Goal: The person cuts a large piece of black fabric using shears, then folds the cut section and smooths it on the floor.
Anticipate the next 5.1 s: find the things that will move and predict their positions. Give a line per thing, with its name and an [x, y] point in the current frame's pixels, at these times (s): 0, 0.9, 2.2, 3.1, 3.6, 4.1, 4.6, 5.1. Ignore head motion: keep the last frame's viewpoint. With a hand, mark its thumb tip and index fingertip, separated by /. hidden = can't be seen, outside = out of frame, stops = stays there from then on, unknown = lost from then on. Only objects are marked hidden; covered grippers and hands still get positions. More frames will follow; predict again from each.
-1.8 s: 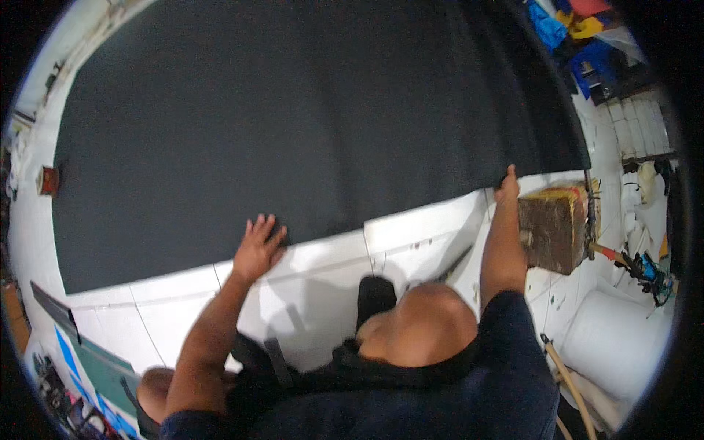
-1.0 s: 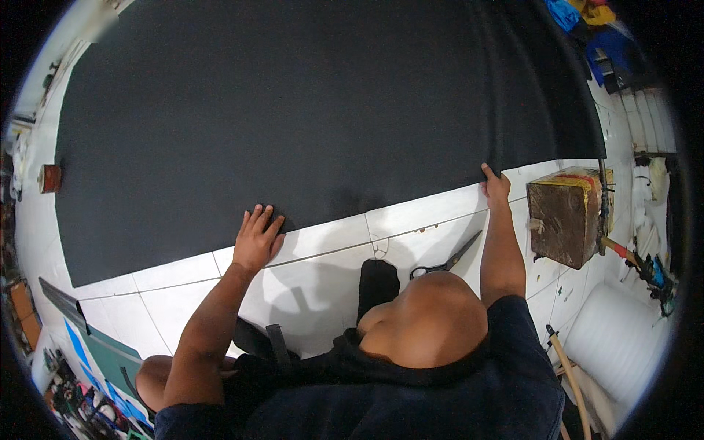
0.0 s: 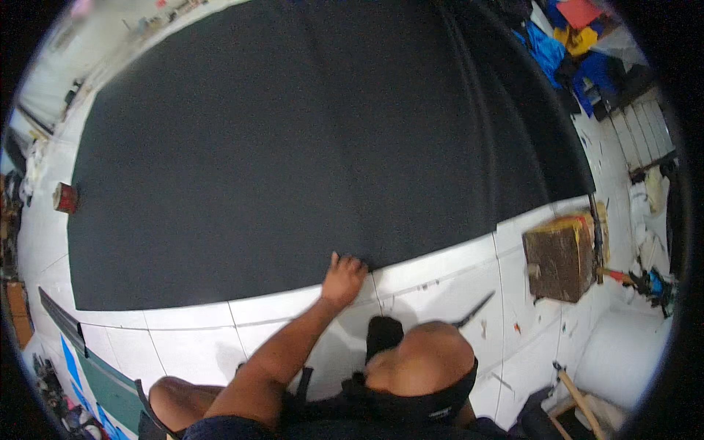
large black fabric sheet: [330, 143] [357, 176] [345, 170] [354, 144] [350, 133] [348, 96] [350, 84] [356, 73]
black-handled shears: [471, 313] [390, 301] [373, 262] [347, 151] [328, 104] [316, 78] [316, 55] [305, 23]
left hand: [358, 277]/[361, 267] [364, 274]/[364, 266] [357, 288]/[361, 273] [361, 303]/[363, 278] [360, 311]/[361, 285] [309, 125]/[291, 110] [321, 142]/[301, 126] [325, 148]/[304, 132]
right hand: [401, 348]/[421, 335] [397, 361]/[406, 360] [366, 289]/[373, 300] [340, 173]/[350, 192] [321, 117]/[328, 140] [313, 98]/[321, 114] [319, 108]/[325, 123] [302, 40]/[310, 52]

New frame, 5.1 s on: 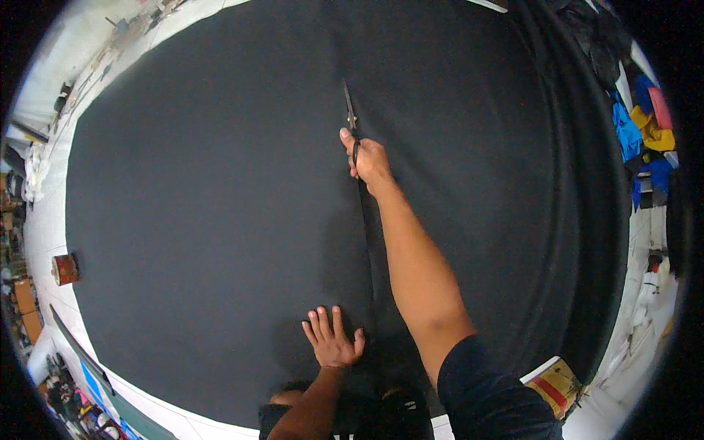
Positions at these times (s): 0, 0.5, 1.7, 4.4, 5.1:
large black fabric sheet: [418, 198] [424, 163] [433, 79] hidden hidden
black-handled shears: [352, 123] [342, 112] outside outside outside
left hand: [358, 330]/[335, 309] [312, 129]/[288, 110] [323, 162]/[300, 137] outside unknown
right hand: [341, 132]/[354, 157] [339, 138]/[351, 162] [325, 5]/[336, 19] unknown

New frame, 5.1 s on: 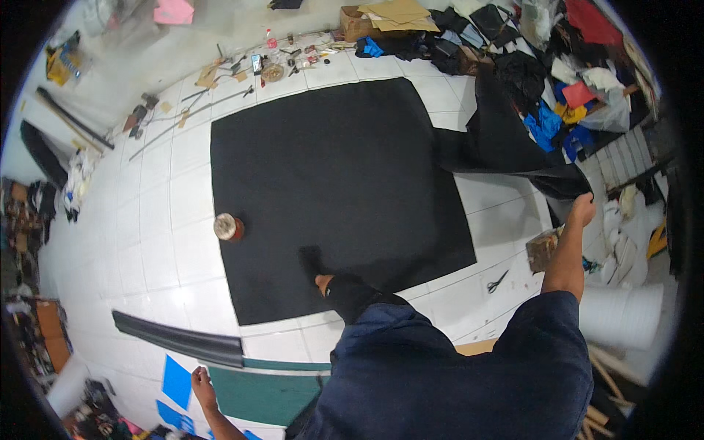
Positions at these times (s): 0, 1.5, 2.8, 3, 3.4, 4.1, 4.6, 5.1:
large black fabric sheet: [500, 143] [259, 109] [262, 173] [266, 186] [280, 193] [279, 172] [270, 167] [268, 172]
left hand: [205, 370]/[206, 369] [199, 206]/[222, 187] [194, 247]/[201, 250] [209, 234]/[216, 235] [225, 158]/[222, 164] [240, 168]/[244, 169] [234, 191]/[241, 181] [232, 174]/[237, 170]
right hand: [592, 197]/[589, 207] [145, 160]/[149, 155] [202, 287]/[216, 283] [233, 289]/[239, 285] [245, 291]/[251, 289] [250, 299]/[256, 300] [243, 282]/[251, 284] [230, 232]/[236, 234]

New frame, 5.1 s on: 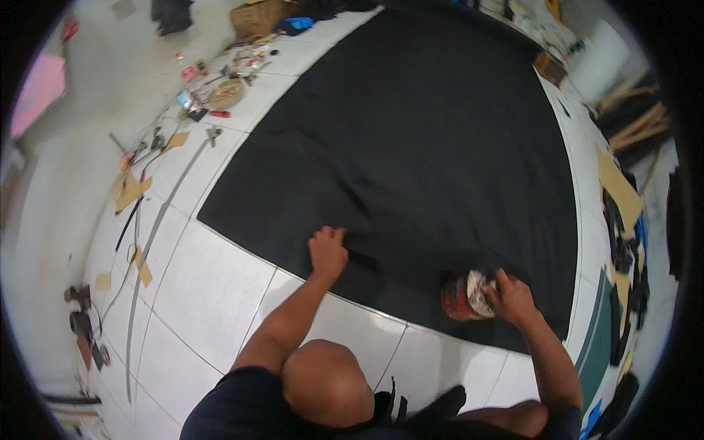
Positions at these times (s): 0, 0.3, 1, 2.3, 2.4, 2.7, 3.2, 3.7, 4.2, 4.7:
large black fabric sheet: [412, 165] [431, 187] [459, 214] [483, 221] [483, 222] [481, 227] [475, 237] [476, 234] [414, 203] [407, 186]
rusty red tin can: [470, 297] [456, 316] [426, 373] stops
left hand: [338, 247]/[339, 231] [318, 234]/[311, 229] [294, 236]/[291, 242] [283, 260]/[280, 256] [282, 258]/[280, 255] [277, 261]/[280, 255] [272, 256]/[275, 260] [275, 258]/[277, 262] [300, 264]/[294, 272] [267, 248]/[260, 257]
right hand: [489, 289]/[499, 276] [464, 329]/[474, 317] [499, 311]/[499, 317] [552, 344]/[552, 348] [552, 344]/[551, 348] [550, 348]/[549, 353] [551, 348]/[550, 353] [552, 351]/[551, 355] [509, 324]/[519, 315] [487, 338]/[500, 319]

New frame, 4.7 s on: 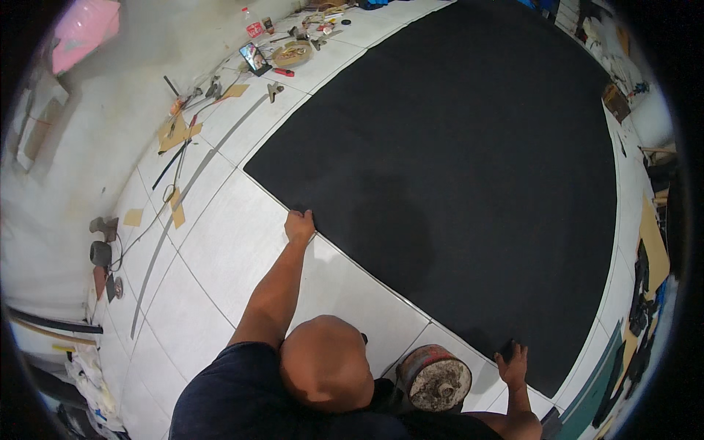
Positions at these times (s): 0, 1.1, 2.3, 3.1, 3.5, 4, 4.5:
large black fabric sheet: [462, 181] [451, 169] [490, 145] stops
rusty red tin can: [435, 378] [433, 378] [483, 286] [501, 288] stops
left hand: [311, 210]/[302, 217] [361, 257]/[353, 215] [381, 277]/[362, 246] unknown
right hand: [498, 356]/[516, 341] [438, 405]/[443, 386] [490, 304]/[500, 285] unknown

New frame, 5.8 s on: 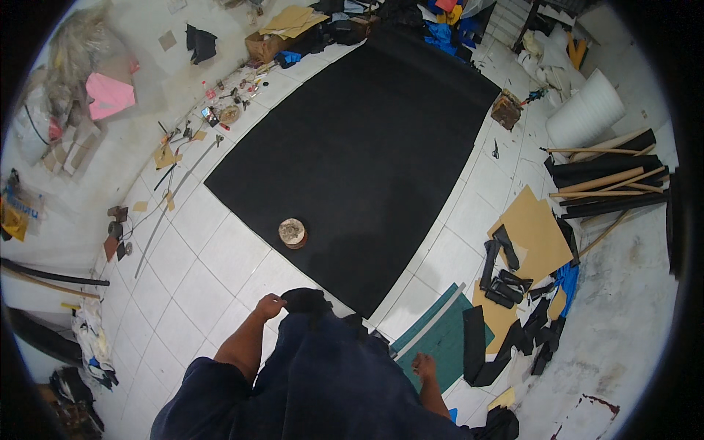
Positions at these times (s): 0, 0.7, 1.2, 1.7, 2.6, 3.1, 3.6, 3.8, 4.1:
left hand: [287, 302]/[281, 302] [287, 267]/[280, 267] [375, 286]/[366, 285] [290, 143]/[292, 148] [166, 65]/[168, 59] [204, 84]/[210, 84] [198, 102]/[199, 106] [203, 102]/[203, 105] [205, 100]/[206, 104]
right hand: [417, 353]/[415, 357] [416, 357]/[413, 360] [480, 343]/[476, 345] [458, 361]/[458, 358] [492, 315]/[487, 323] [450, 324]/[446, 328] [458, 209]/[456, 217] [444, 206]/[442, 215] [371, 235]/[366, 246]

